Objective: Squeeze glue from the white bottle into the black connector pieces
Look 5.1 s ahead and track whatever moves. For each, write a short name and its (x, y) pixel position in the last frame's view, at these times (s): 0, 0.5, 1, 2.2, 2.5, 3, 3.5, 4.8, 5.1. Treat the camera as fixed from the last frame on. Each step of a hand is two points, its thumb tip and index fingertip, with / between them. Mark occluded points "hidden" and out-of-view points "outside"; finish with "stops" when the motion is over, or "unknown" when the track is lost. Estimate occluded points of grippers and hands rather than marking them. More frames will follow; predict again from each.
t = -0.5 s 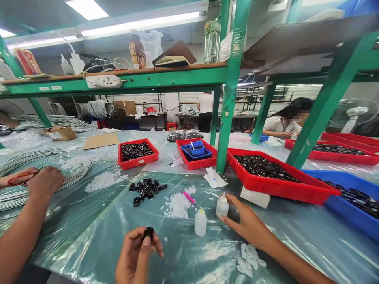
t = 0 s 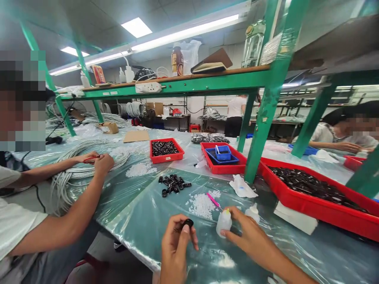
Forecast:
black connector piece: (187, 225) (193, 226) (198, 230) (228, 250) (229, 251) (230, 251) (234, 254) stops
white glue bottle with yellow nozzle: (224, 224) (242, 231) (250, 233) (269, 214) (268, 214) (270, 215) (267, 213) (267, 212) (270, 211)
left hand: (190, 222)/(191, 222) (192, 226)/(194, 223) (196, 229)/(198, 225) (230, 247)/(227, 256) (232, 250)/(228, 256) (232, 250)/(227, 256) (237, 259)/(232, 256) (234, 251)/(233, 256) (240, 258)/(232, 254)
right hand: (224, 226)/(221, 220) (238, 238)/(229, 219) (240, 238)/(228, 217) (263, 213)/(253, 190) (256, 212)/(253, 192) (257, 211)/(257, 193) (256, 211)/(248, 186) (259, 206)/(249, 183) (260, 207)/(251, 185)

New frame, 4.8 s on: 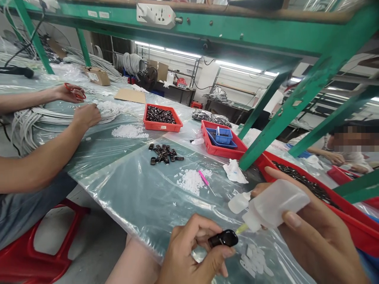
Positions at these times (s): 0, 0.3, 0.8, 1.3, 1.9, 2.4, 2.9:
left hand: (230, 239)/(221, 238) (232, 245)/(221, 237) (218, 229)/(230, 241) (218, 228)/(230, 242) (217, 228)/(229, 242) (220, 229)/(229, 242) (221, 229)/(227, 245)
right hand: (277, 199)/(267, 170) (277, 200)/(269, 173) (276, 202)/(266, 172) (274, 204)/(264, 177) (274, 207)/(268, 182) (272, 206)/(267, 183) (273, 204)/(263, 177)

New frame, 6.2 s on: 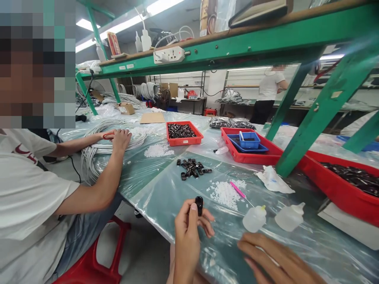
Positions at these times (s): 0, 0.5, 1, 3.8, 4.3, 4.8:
black connector piece: (199, 206) (198, 206) (208, 211) hidden hidden (206, 205)
left hand: (198, 199)/(205, 211) (192, 199)/(204, 208) (203, 208)/(212, 213) unknown

